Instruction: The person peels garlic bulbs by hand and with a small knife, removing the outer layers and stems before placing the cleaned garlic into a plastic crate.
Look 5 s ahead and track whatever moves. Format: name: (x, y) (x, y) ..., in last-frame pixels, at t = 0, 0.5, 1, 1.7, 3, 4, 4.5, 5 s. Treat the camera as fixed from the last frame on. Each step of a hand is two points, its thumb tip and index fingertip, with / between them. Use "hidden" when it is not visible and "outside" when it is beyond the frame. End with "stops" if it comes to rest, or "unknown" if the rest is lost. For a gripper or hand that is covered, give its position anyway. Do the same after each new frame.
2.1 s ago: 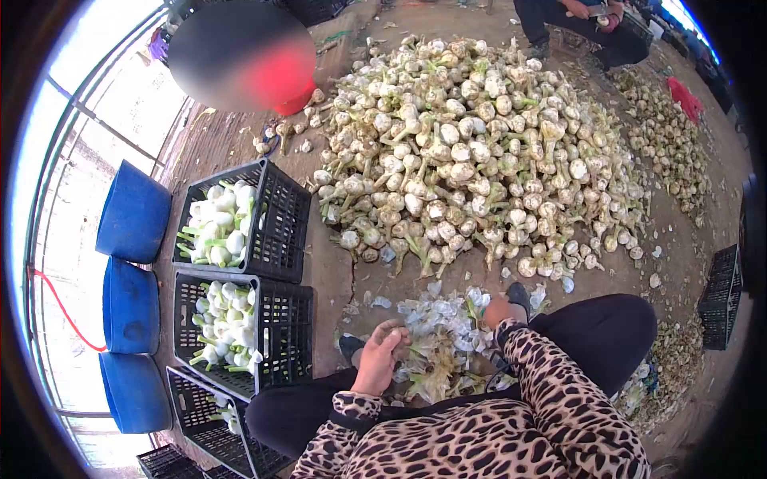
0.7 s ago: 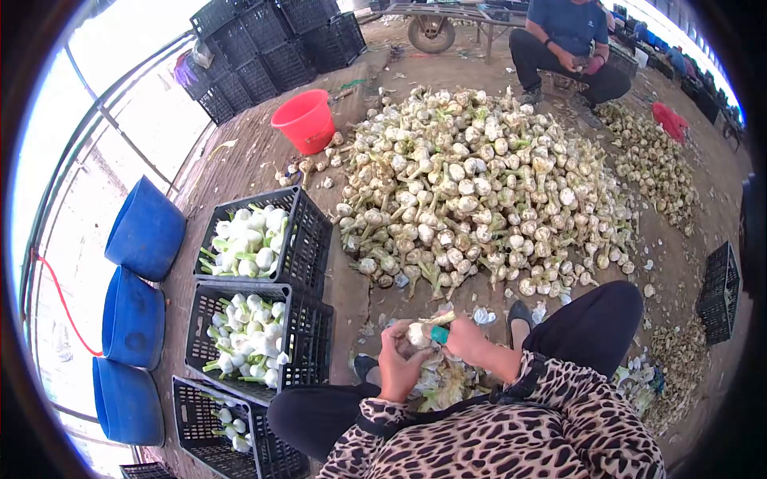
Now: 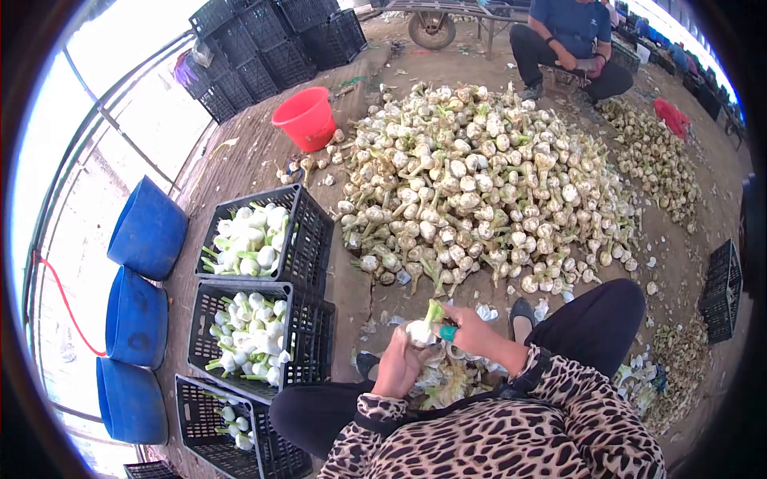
small knife with teal handle: (446, 333) (473, 306) (445, 338) (440, 342) (447, 349) (481, 325) (476, 322) (466, 316)
garlic bulb with stem: (419, 333) (419, 337) (414, 334) (419, 346) (421, 355) hidden hidden hidden
garlic bulb with stem: (529, 284) (529, 284) (529, 284) (529, 284) (529, 284) (529, 284) (527, 282) (428, 327)
left hand: (405, 328)/(422, 322) (409, 345)/(416, 320) (409, 338)/(408, 321) (421, 351)/(424, 335) (434, 367)/(416, 341) (401, 330)/(409, 326) (433, 322)/(434, 316) (426, 335)/(422, 313)
right hand: (431, 330)/(429, 313) (456, 298)/(448, 299) (439, 334)/(431, 319) (441, 334)/(441, 327) (442, 345)/(436, 332) (482, 326)/(481, 324) (527, 283)/(528, 283) (449, 318)/(440, 308)

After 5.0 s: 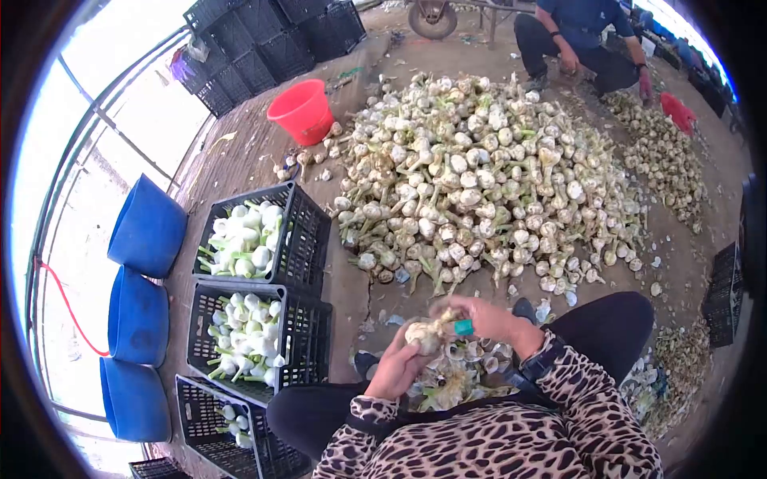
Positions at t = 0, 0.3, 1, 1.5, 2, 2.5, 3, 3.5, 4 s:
small knife with teal handle: (463, 327) (437, 341) (430, 347) (432, 357) (461, 342) (432, 354) (443, 334) (436, 356) (448, 353)
garlic bulb with stem: (423, 336) (408, 347) (401, 351) (406, 355) (404, 356) (402, 352) (426, 372) (402, 362) (258, 393)
left hand: (420, 344)/(417, 320) (425, 360)/(400, 330) (419, 364)/(390, 335) (396, 348)/(407, 335) (389, 362)/(403, 338) (394, 353)/(401, 335) (417, 374)/(426, 351) (416, 372)/(393, 338) (248, 392)/(259, 376)
right hand: (444, 329)/(436, 318) (421, 331)/(419, 342) (414, 341)/(414, 336) (418, 352)/(415, 336) (459, 341)/(462, 328) (427, 351)/(421, 340) (446, 324)/(444, 317) (428, 345)/(419, 336) (440, 354)/(438, 352)

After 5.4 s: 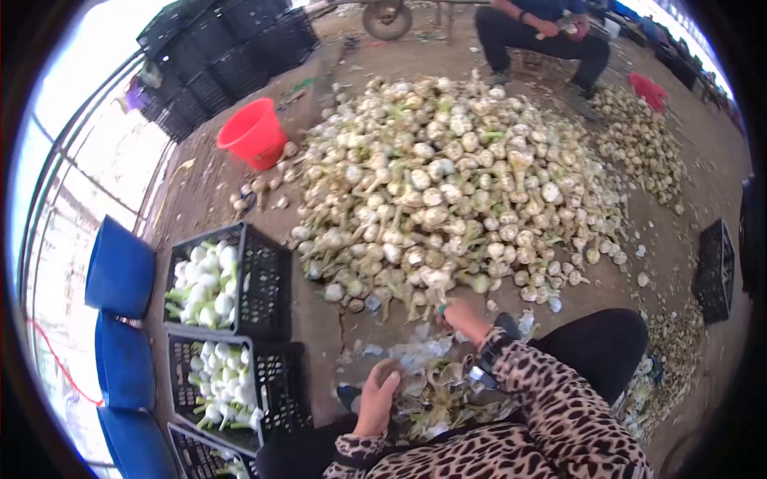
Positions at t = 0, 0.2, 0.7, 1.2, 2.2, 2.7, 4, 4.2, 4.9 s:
small knife with teal handle: (442, 310) (428, 351) (410, 391) (412, 396) (435, 387) (445, 352) (403, 407) (397, 411) (409, 395)
garlic bulb with stem: (436, 291) (386, 356) (387, 395) (384, 397) (393, 410) (389, 401) (368, 399) (369, 399) (382, 410)
left hand: (395, 374)/(392, 360) (383, 379)/(370, 357) (401, 411)/(374, 380) (383, 407)/(377, 380) (380, 420)/(392, 387) (382, 415)/(391, 385) (365, 403)/(364, 384) (369, 407)/(362, 384) (380, 422)/(376, 392)
right hand: (442, 307)/(442, 311) (431, 350)/(421, 341) (391, 390)/(398, 391) (395, 394)/(396, 382) (413, 389)/(404, 382) (429, 349)/(428, 344) (396, 403)/(393, 394) (400, 403)/(393, 394) (400, 394)/(400, 383)

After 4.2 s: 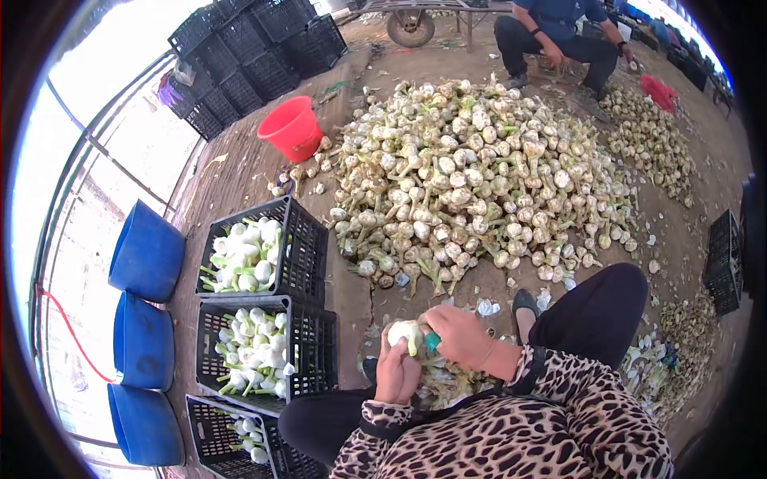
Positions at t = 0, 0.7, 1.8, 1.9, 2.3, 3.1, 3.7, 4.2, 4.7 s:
small knife with teal handle: (431, 341) (442, 326) (436, 344) (438, 343) (454, 370) (456, 354) (473, 299) (483, 258) (448, 330)
garlic bulb with stem: (405, 335) (416, 345) (419, 349) (420, 347) (388, 345) hidden hidden hidden hidden
garlic bulb with stem: hidden hidden hidden hidden hidden hidden hidden (471, 241) (413, 329)
left hand: (405, 341)/(399, 322) (414, 356)/(411, 329) (434, 359)/(413, 328) (429, 353)/(409, 328) (410, 350)/(380, 325) (193, 436)/(203, 407) (409, 312)/(409, 305) (419, 316)/(414, 306) (431, 344)/(406, 318)
right hand: (434, 335)/(428, 322) (434, 325)/(434, 315) (427, 342)/(420, 334) (427, 350)/(418, 340) (457, 367)/(443, 363) (453, 355)/(446, 352) (513, 266)/(516, 264) (481, 256)/(479, 253) (429, 323)/(430, 327)

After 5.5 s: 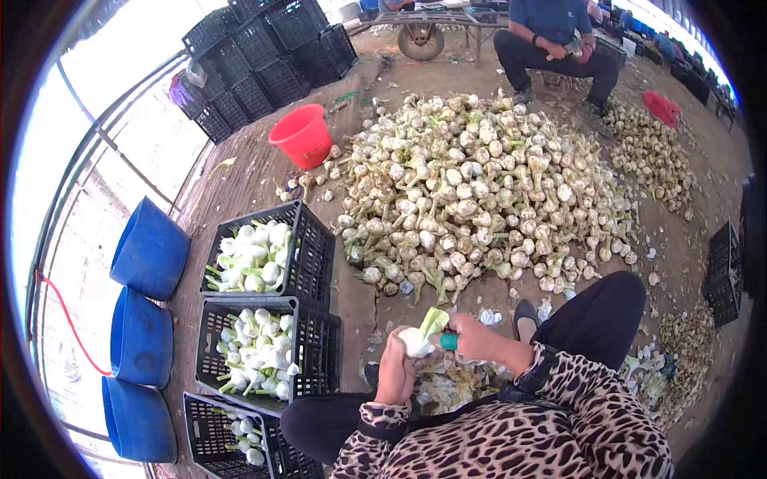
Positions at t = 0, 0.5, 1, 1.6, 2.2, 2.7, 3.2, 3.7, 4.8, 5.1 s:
small knife with teal handle: (447, 341) (458, 334) (465, 347) (433, 348) (458, 335) (465, 348) (476, 338) (462, 248) (446, 344) (447, 344)
garlic bulb with stem: (416, 341) (418, 343) (413, 340) (412, 342) (422, 348) (220, 418) hidden hidden hidden hidden
garlic bulb with stem: hidden hidden hidden hidden hidden hidden hidden (464, 238) (419, 344) (415, 346)
left hand: (400, 336)/(414, 329) (409, 345)/(418, 327) (402, 342)/(406, 327) (409, 343)/(407, 329) (436, 360)/(410, 328) (208, 425)/(212, 411) (328, 324)/(335, 311) (426, 317)/(424, 309) (434, 358)/(409, 331) (397, 343)/(409, 333)
right hand: (432, 340)/(425, 334) (439, 337)/(432, 335) (459, 329)/(454, 316) (435, 340)/(428, 328) (447, 333)/(440, 326) (457, 350)/(456, 347) (480, 339)/(474, 338) (458, 243)/(465, 234) (429, 339)/(426, 332) (430, 343)/(427, 335)

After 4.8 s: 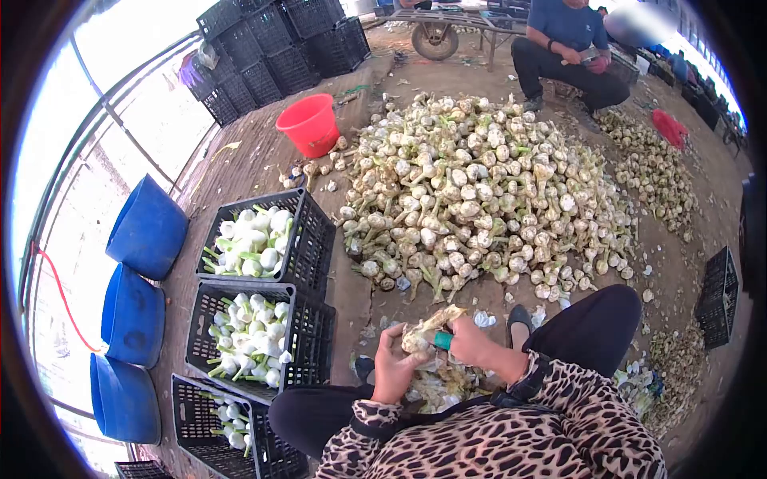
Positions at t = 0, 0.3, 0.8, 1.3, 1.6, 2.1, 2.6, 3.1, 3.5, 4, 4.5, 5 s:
small knife with teal handle: (442, 341) (443, 341) (442, 337) (473, 299) (458, 354) (440, 344) (445, 338) (444, 332) (447, 341) (456, 330) (444, 346) (453, 341)
left hand: (430, 355)/(407, 326) (395, 337)/(406, 328) (410, 334)/(418, 324) (409, 344)/(417, 323) (399, 337)/(405, 318) (411, 341)/(417, 324) (409, 335)/(417, 323) (409, 339)/(420, 330) (411, 336)/(421, 326) (401, 336)/(416, 331) (394, 334)/(419, 330) (402, 335)/(419, 328)
right hand: (426, 335)/(424, 328) (427, 339)/(424, 332) (433, 328)/(431, 320) (460, 293)/(456, 283) (458, 347)/(448, 335) (440, 337)/(433, 324) (438, 331)/(434, 322) (447, 328)/(441, 315) (442, 338)/(436, 327) (450, 330)/(444, 314) (444, 342)/(436, 328) (448, 334)/(444, 321)

